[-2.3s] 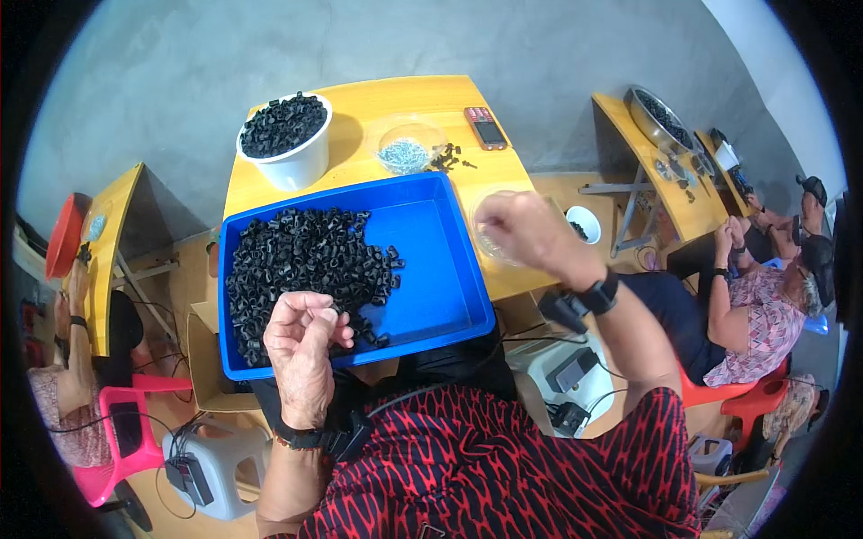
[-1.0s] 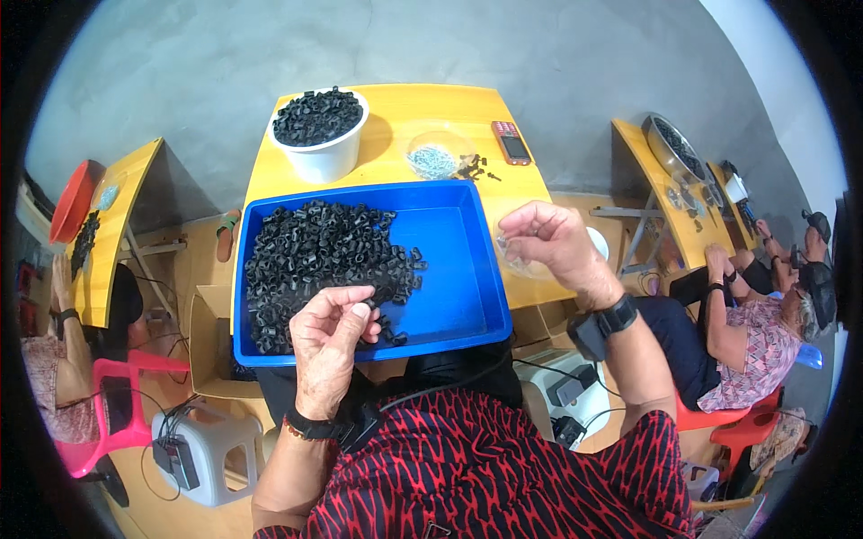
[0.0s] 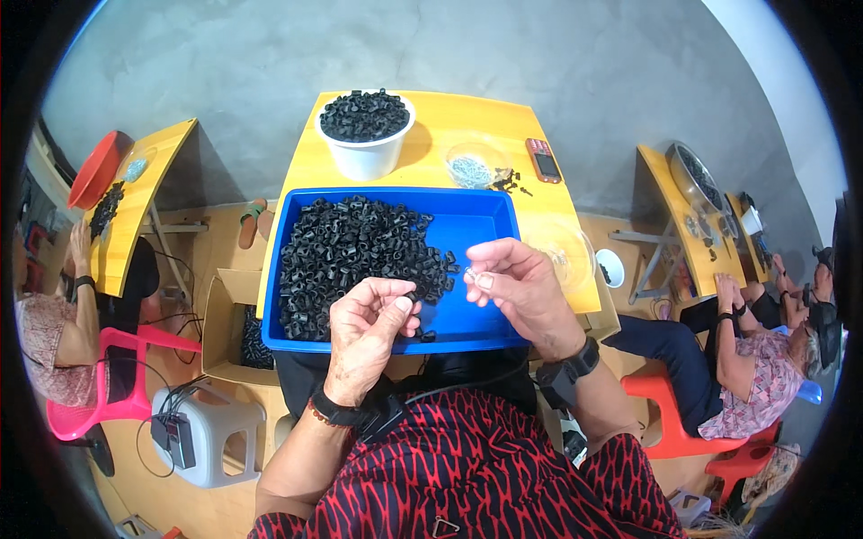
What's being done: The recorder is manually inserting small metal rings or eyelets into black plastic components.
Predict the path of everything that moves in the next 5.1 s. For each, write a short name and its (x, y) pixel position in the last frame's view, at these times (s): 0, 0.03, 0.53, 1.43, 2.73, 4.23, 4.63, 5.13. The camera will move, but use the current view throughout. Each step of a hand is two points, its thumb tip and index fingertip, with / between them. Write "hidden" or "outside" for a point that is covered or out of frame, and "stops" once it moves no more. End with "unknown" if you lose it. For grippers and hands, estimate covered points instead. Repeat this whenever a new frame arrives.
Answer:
black plastic component: (410, 296) (410, 295) (412, 297) (412, 299) (410, 299) (375, 279) (359, 276) (381, 279)
small metal ring: (471, 274) (468, 274) (429, 291) (418, 302) hidden hidden hidden hidden
left hand: (407, 299)/(410, 287) (407, 299)/(410, 286) (409, 302)/(411, 290) (410, 300)/(409, 294) (407, 301)/(409, 291) (375, 284)/(375, 273) (358, 279)/(358, 265) (379, 282)/(380, 270)
right hand: (481, 276)/(473, 255) (480, 277)/(470, 255) (443, 291)/(438, 278) (426, 303)/(420, 293) (422, 302)/(416, 293) (461, 252)/(445, 241) (449, 294)/(442, 286) (454, 284)/(458, 275)

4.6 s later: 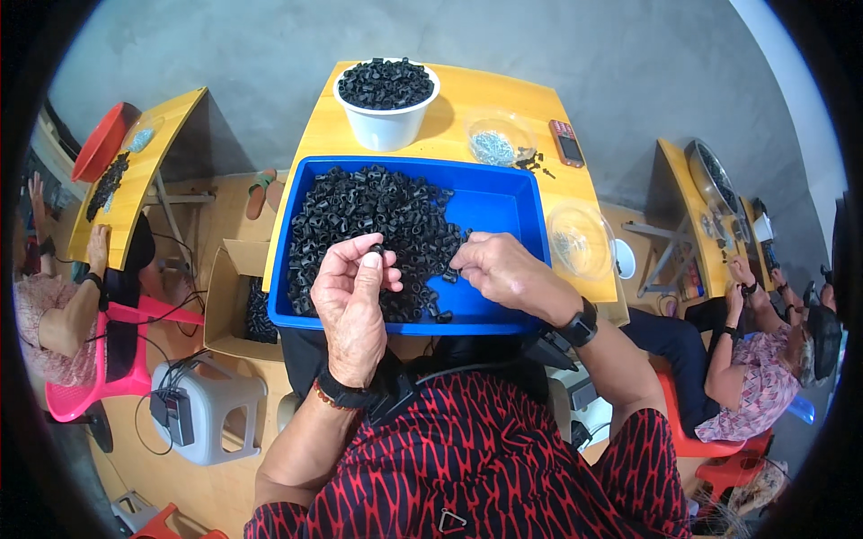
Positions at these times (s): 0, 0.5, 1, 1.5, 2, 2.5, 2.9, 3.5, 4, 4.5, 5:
black plastic component: (376, 249) (400, 254) (423, 269) (425, 267) (423, 269) (421, 266) (420, 262) hidden hidden hidden (395, 254)
black plastic component: (452, 268) (465, 261) (433, 268) (431, 263) (428, 266) (426, 263) (428, 265) hidden hidden hidden hidden
left hand: (375, 253)/(376, 238) (398, 257)/(399, 244) (423, 272)/(422, 264) (426, 272)/(423, 265) (424, 273)/(423, 267) (421, 271)/(421, 260) (416, 268)/(417, 265) (426, 275)/(424, 270) (425, 282)/(421, 283) (426, 286)/(422, 287) (392, 262)/(389, 260)
right hand: (468, 273)/(460, 265) (474, 263)/(478, 254) (439, 259)/(434, 247) (440, 266)/(434, 250) (439, 272)/(434, 259) (435, 271)/(427, 258) (428, 287)/(421, 242) (425, 289)/(434, 264) (429, 296)/(423, 254) (432, 302)/(419, 263) (451, 269)/(456, 251)

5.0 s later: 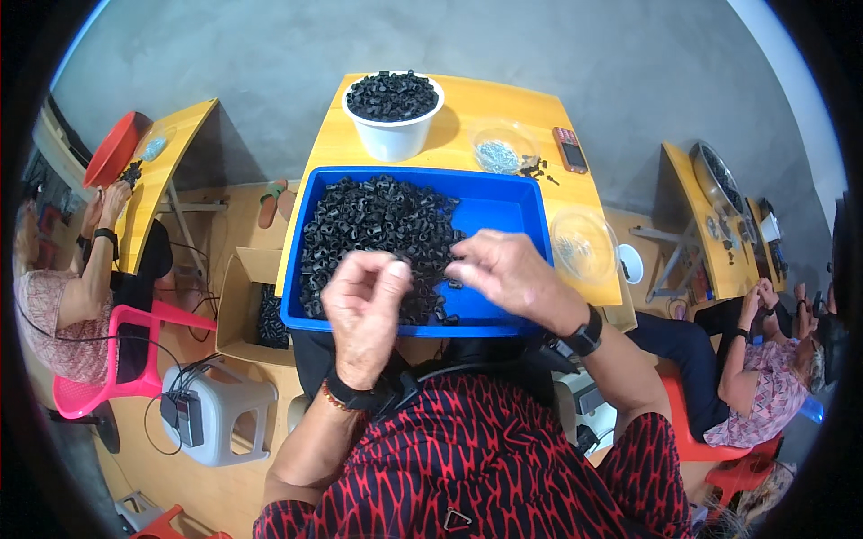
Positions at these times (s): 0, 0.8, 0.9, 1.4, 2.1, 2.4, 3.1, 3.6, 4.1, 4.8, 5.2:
black plastic component: hidden (453, 278) (455, 275) (453, 300) (436, 274) (437, 276) (437, 272) (442, 273) stops
small metal ring: hidden hidden hidden hidden hidden hidden (536, 238) (489, 254) (489, 257) (470, 265) (467, 262)
left hand: (401, 268)/(398, 266) (235, 269)/(210, 266) (275, 261)/(267, 247) (449, 299)/(443, 291) (434, 268)/(435, 267) (433, 270)/(436, 270) (438, 273)/(440, 263) unknown
right hand: (457, 275)/(462, 257) (462, 285)/(465, 275) (464, 285)/(466, 274) (469, 310)/(471, 302) (585, 242)/(581, 241) (583, 243)/(579, 242) (544, 242)/(536, 229) (498, 258)/(492, 250) (492, 262)/(487, 250) (478, 272)/(481, 258) (478, 270)/(475, 254)

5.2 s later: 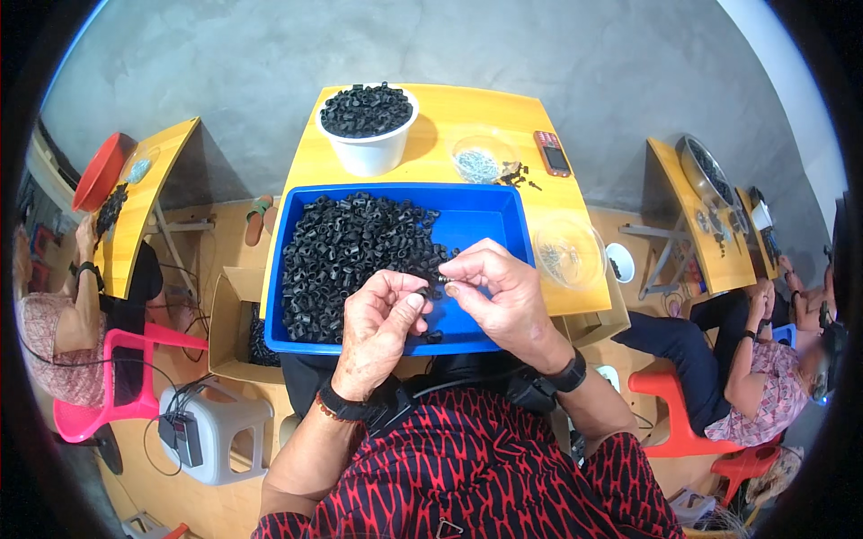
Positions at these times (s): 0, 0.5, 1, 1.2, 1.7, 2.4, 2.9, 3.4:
black plastic component: (422, 292) (421, 294) (426, 293) (427, 294) (426, 294) (428, 297) (363, 266) (362, 267)
left hand: (423, 296)/(422, 286) (421, 297)/(420, 287) (424, 298)/(422, 287) (426, 298)/(426, 288) (422, 300)/(425, 291) (423, 301)/(425, 293) (362, 274)/(359, 258) (362, 272)/(358, 262)
right hand: (454, 286)/(450, 271) (455, 283)/(448, 270) (455, 279)/(447, 270) (444, 291)/(436, 280) (440, 294)/(433, 281) (441, 300)/(438, 291) (474, 273)/(467, 264) (440, 301)/(441, 291)

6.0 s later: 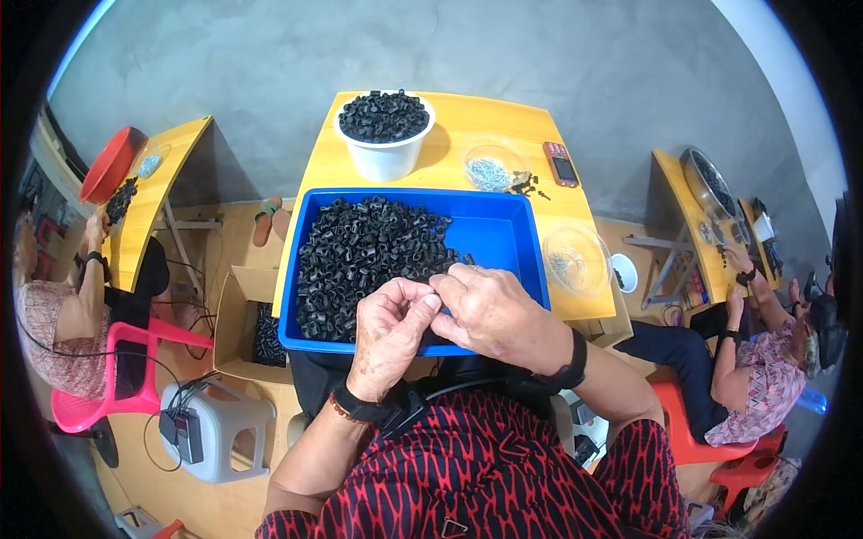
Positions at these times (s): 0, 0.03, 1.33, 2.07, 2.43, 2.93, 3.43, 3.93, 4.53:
black plastic component: hidden hidden hidden (455, 272) (443, 291) (436, 282) (440, 284) (443, 289) (453, 292)
small metal ring: hidden hidden hidden hidden hidden hidden hidden (561, 247) (500, 272)
left hand: (435, 298)/(434, 297) (436, 298)/(435, 297) (218, 282)/(217, 285) (266, 268)/(262, 252) (427, 288)/(437, 288) (434, 287)/(429, 280) (437, 287)/(438, 277) (441, 290)/(441, 284) (453, 298)/(452, 289)
right hand: (439, 319)/(436, 289) (440, 319)/(437, 290) (474, 292)/(470, 281) (472, 293)/(475, 286) (458, 299)/(456, 285) (487, 291)/(485, 278) (574, 256)/(570, 252) (566, 249)/(564, 246) (506, 276)/(502, 266)

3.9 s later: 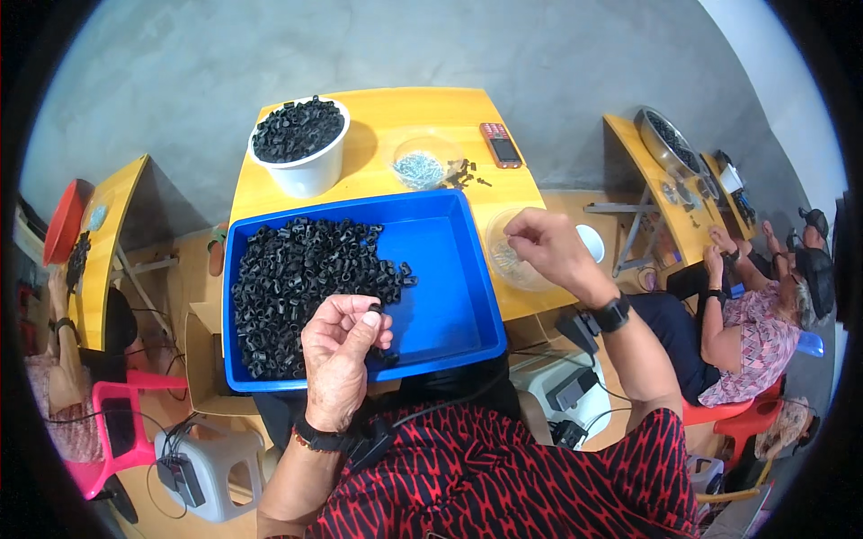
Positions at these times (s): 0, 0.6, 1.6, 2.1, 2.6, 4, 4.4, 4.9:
black plastic component: (376, 309) (388, 310) (396, 313) (399, 313) (397, 316) (312, 284) (315, 284) (320, 283)
small metal ring: (508, 239) (434, 284) (424, 292) (406, 310) hidden hidden hidden hidden
black plastic component: hidden hidden hidden hidden hidden hidden (390, 301) (401, 281)
left hand: (373, 311)/(374, 303) (389, 317)/(387, 307) (395, 319)/(394, 308) (398, 318)/(398, 309) (394, 318)/(393, 311) (311, 289)/(309, 281) (313, 289)/(312, 281) (319, 288)/(317, 280)
right hand: (514, 239)/(512, 237) (440, 287)/(434, 276) (430, 296)/(423, 288) (421, 309)/(411, 293) (409, 323)/(384, 305) (416, 303)/(404, 297) (402, 303)/(397, 295) (409, 272)/(416, 265)

